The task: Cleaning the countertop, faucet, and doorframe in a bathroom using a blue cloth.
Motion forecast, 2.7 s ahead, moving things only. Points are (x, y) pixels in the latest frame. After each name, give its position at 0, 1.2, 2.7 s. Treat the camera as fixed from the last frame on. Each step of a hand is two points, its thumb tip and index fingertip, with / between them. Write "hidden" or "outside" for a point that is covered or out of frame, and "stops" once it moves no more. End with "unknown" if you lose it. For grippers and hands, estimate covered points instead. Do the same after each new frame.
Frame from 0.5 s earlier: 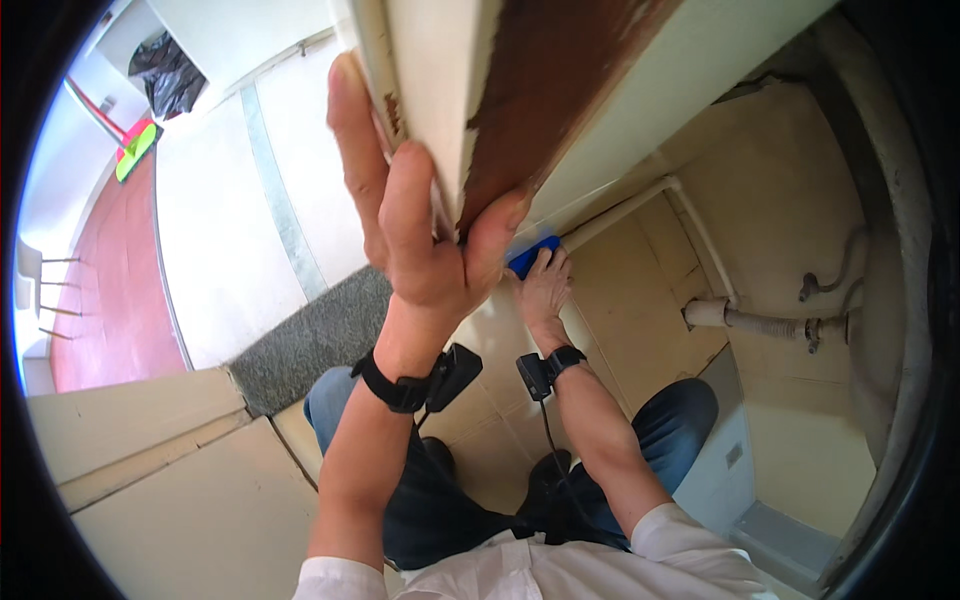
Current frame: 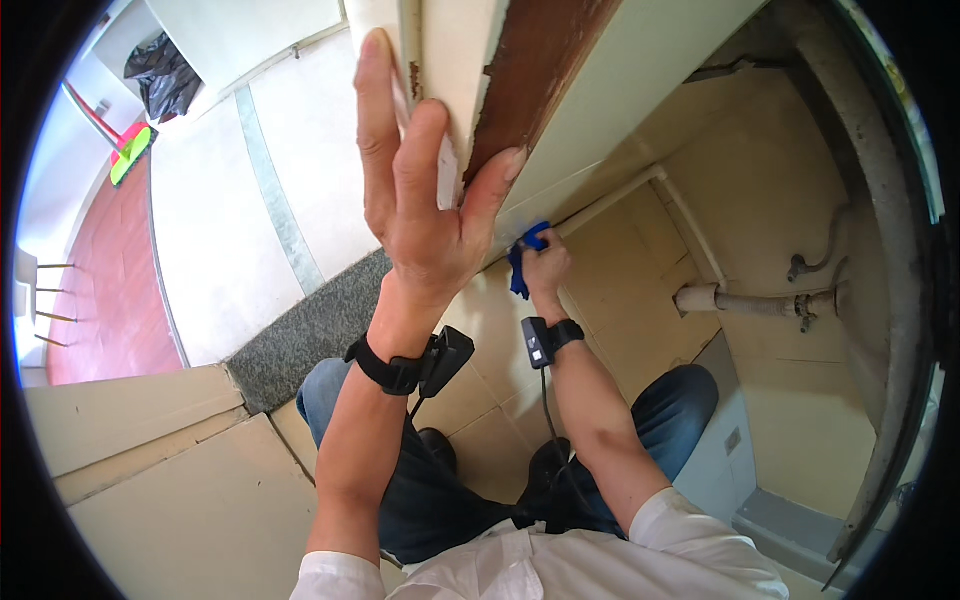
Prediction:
left hand: (518, 150)/(447, 95) (525, 172)/(455, 93) (503, 189)/(435, 126)
right hand: (520, 243)/(536, 236) (516, 251)/(532, 260) (527, 243)/(545, 251)

